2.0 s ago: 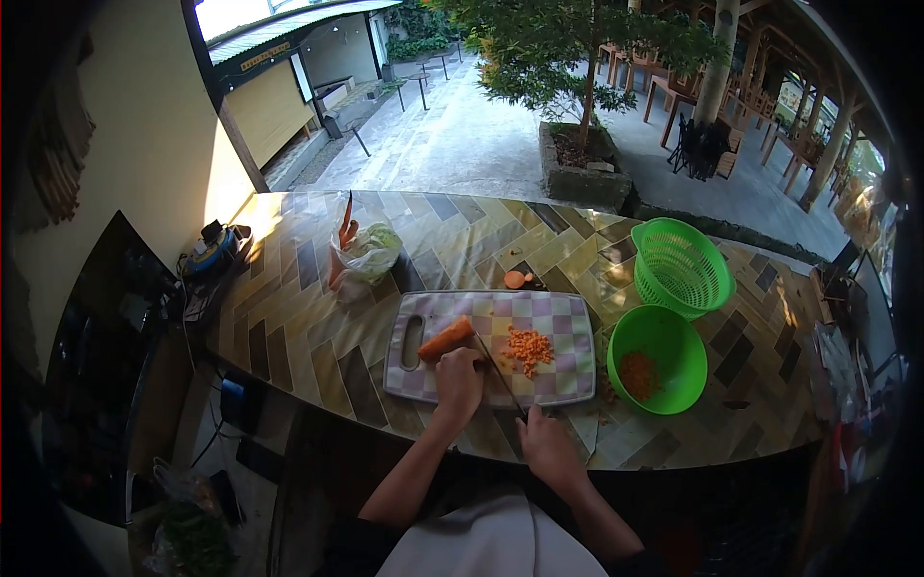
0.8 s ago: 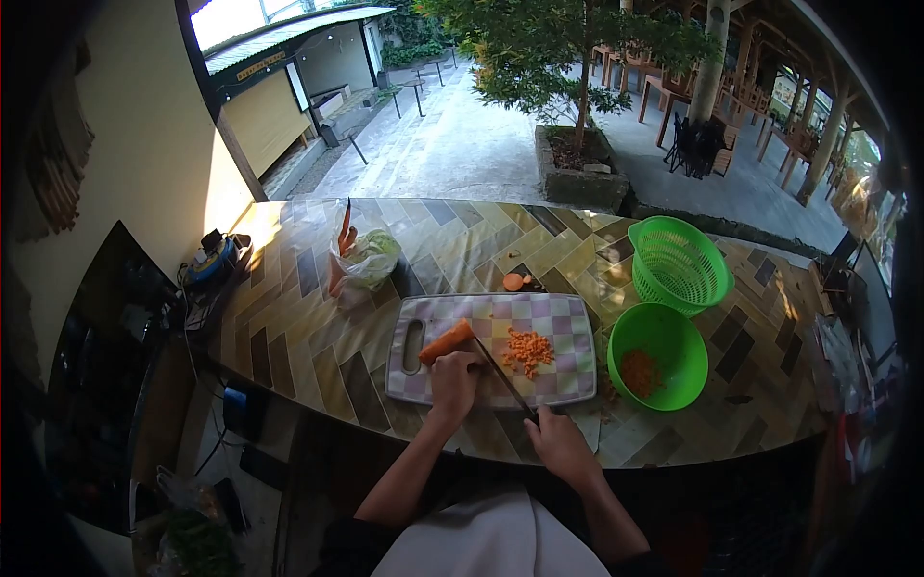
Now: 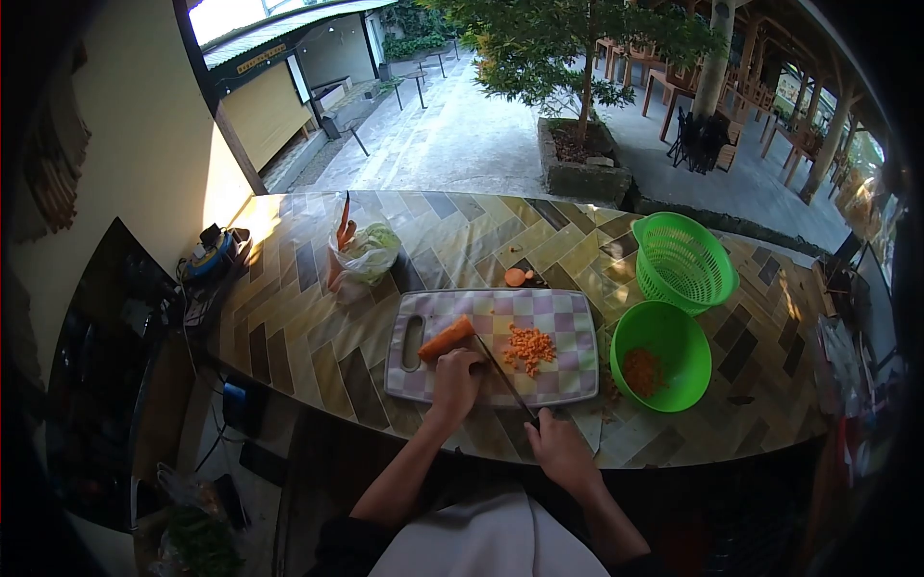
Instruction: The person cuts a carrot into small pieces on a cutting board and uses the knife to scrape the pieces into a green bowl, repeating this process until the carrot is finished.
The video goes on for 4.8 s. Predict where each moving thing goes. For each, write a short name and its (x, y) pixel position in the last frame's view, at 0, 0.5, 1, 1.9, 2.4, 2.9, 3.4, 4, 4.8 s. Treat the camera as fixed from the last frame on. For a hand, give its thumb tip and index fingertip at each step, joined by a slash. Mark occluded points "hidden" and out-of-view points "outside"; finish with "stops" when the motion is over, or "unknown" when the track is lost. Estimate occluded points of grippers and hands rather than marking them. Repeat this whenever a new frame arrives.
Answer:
black-handled kitchen knife: (508, 382) (509, 376) (515, 383) (535, 372) (547, 392) (533, 376) (530, 380) (529, 392) (528, 394)
bunch of thin carrot strips: (481, 365) (479, 368) (483, 361) hidden hidden (467, 393) (474, 390) (485, 374) (491, 376)
left hand: (478, 369)/(484, 359) (482, 368)/(486, 357) (486, 358)/(480, 343) (495, 343)/(483, 327) (511, 331)/(507, 322) (457, 399)/(464, 389) (471, 390)/(469, 384) (483, 378)/(490, 367) (485, 381)/(489, 370)
right hand: (527, 426)/(542, 429) (521, 416)/(537, 420) (529, 422)/(543, 425) (554, 417)/(569, 409) (561, 428)/(576, 419) (550, 418)/(561, 412) (549, 424)/(560, 423) (550, 435)/(561, 431) (548, 434)/(557, 435)

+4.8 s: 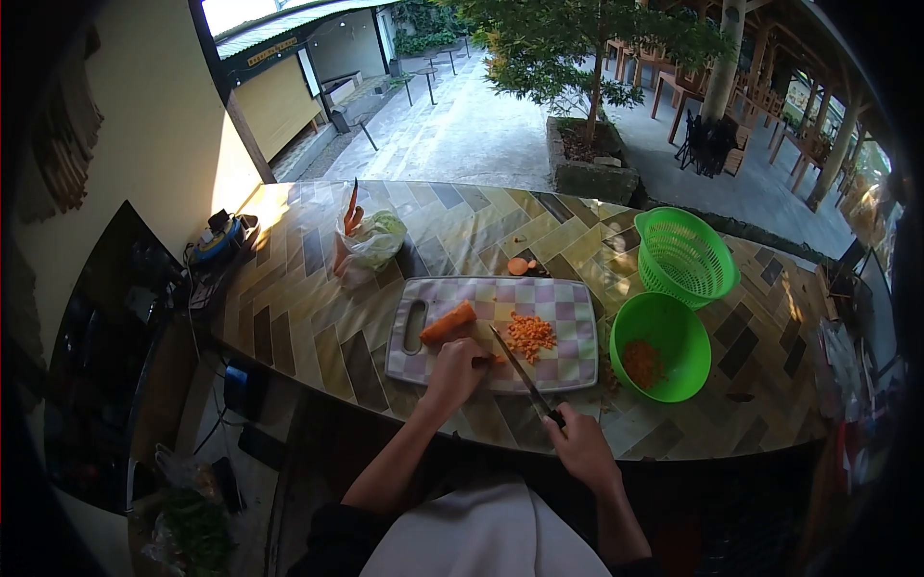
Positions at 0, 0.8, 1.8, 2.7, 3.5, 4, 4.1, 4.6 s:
black-handled kitchen knife: (527, 379) (510, 372) (516, 371) (506, 376) (509, 378) (503, 389) (502, 392) (516, 374)
right hand: (545, 420)/(555, 421) (526, 414)/(542, 416) (529, 410)/(544, 415) (526, 417)/(542, 422) (527, 418)/(543, 421) (517, 428)/(535, 427) (515, 426)/(532, 427) (533, 417)/(549, 423)

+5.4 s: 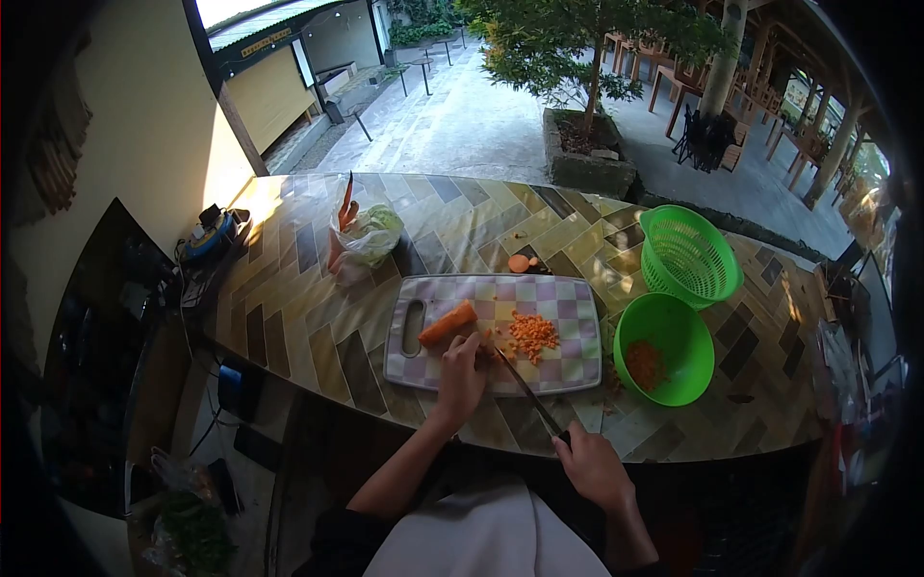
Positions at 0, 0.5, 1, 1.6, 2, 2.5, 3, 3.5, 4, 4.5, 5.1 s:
black-handled kitchen knife: (531, 397) (529, 398) (529, 392) (527, 388) (523, 386) (520, 389) (520, 393) (519, 391) (509, 374) (515, 389) (529, 373)
left hand: (482, 358)/(484, 350) (482, 361)/(486, 353) (483, 336)/(478, 330) (485, 360)/(489, 351) (484, 361)/(490, 350) (480, 362)/(487, 351) (477, 363)/(484, 353) (476, 362)/(483, 353) (476, 363)/(481, 355) (475, 363)/(481, 353) (492, 356)/(493, 348)
right hand: (555, 439)/(571, 442) (548, 440)/(565, 443) (554, 434)/(571, 439) (547, 431)/(563, 435) (537, 427)/(555, 430) (534, 428)/(552, 430) (535, 437)/(553, 437) (535, 433)/(552, 435) (532, 418)/(548, 421) (533, 429)/(551, 431) (547, 419)/(564, 417)

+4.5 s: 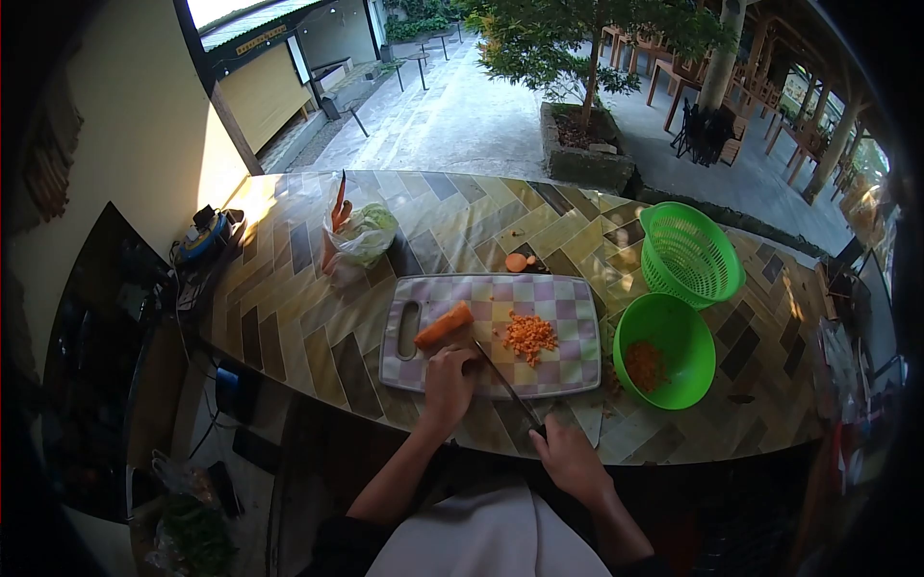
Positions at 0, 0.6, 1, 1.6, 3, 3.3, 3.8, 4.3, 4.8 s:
black-handled kitchen knife: (513, 392) (527, 377) (546, 395) (545, 377) (532, 381) (523, 391) (521, 395) (515, 394) (510, 391)
left hand: (472, 365)/(478, 355) (489, 359)/(490, 351) (530, 361)/(511, 325) (467, 325)/(464, 313) (480, 371)/(487, 356) (483, 369)/(489, 357) (478, 367)/(485, 358) stops
right hand: (531, 434)/(549, 434) (545, 423)/(562, 421) (564, 434)/(582, 425) (563, 432)/(575, 432) (554, 426)/(565, 427) (548, 434)/(558, 435) (544, 435)/(555, 435) (530, 436)/(547, 438) (531, 436)/(547, 441)

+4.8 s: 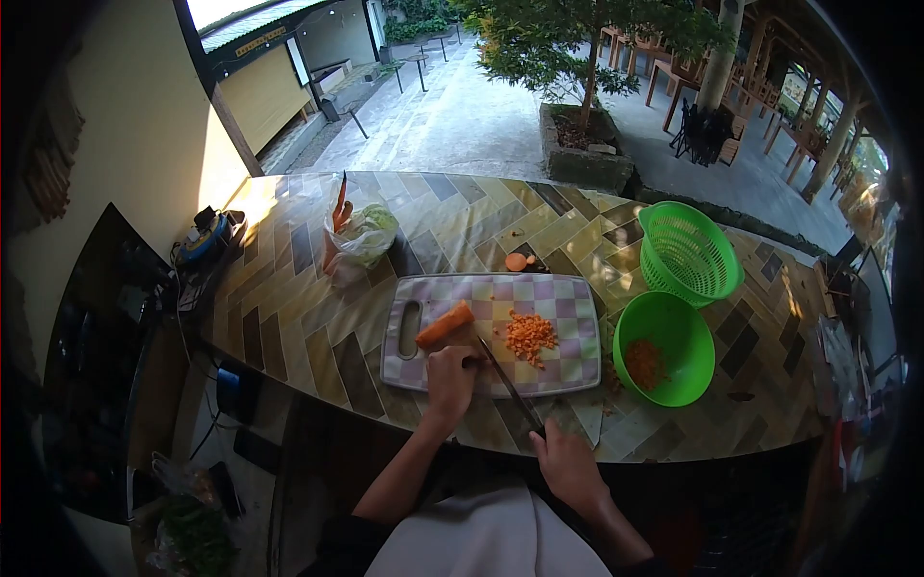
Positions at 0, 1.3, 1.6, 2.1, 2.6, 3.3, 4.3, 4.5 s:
black-handled kitchen knife: (511, 389) (511, 391) (508, 395) (510, 386) (503, 388) (500, 394) (558, 391) (565, 393)
left hand: (475, 362)/(481, 353) (472, 369)/(473, 357) (469, 369)/(471, 356) (472, 367)/(469, 359) (464, 370)/(468, 362) (464, 368)/(466, 359) (523, 332)/(513, 327) (482, 325)/(475, 319)
right hand: (532, 434)/(547, 439) (533, 433)/(551, 436) (525, 438)/(544, 437) (534, 429)/(550, 430) (523, 427)/(541, 426) (521, 434)/(537, 433) (584, 438)/(599, 428) (581, 431)/(595, 426)

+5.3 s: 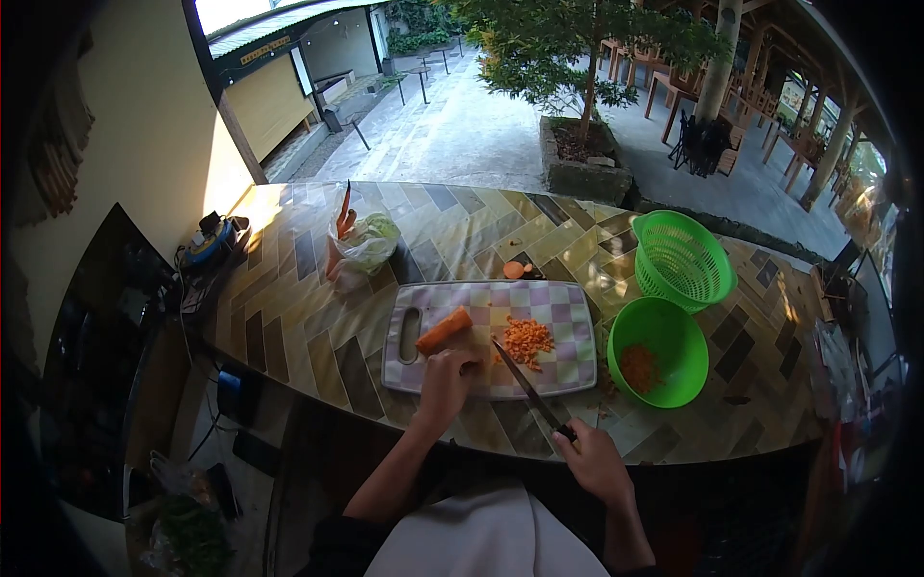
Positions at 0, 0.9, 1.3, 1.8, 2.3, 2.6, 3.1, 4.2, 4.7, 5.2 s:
black-handled kitchen knife: (530, 391) (514, 398) (515, 402) (517, 395) (513, 402) (518, 395) (552, 393) (521, 400) stops
left hand: (473, 369)/(481, 360) (469, 373)/(477, 364) (468, 369)/(473, 357) (466, 369)/(470, 359) (460, 369)/(465, 361) (464, 370)/(467, 363) (499, 348)/(495, 340) (445, 365)/(453, 361) (476, 367)/(483, 357) (474, 368)/(479, 356)
right hand: (557, 434)/(565, 438) (537, 439)/(553, 439) (543, 445)/(560, 443) (541, 432)/(558, 432) (540, 443)/(558, 442) (546, 437)/(560, 435) (582, 442)/(599, 427) (549, 442)/(561, 439) (545, 430)/(555, 432) (536, 437)/(553, 437)

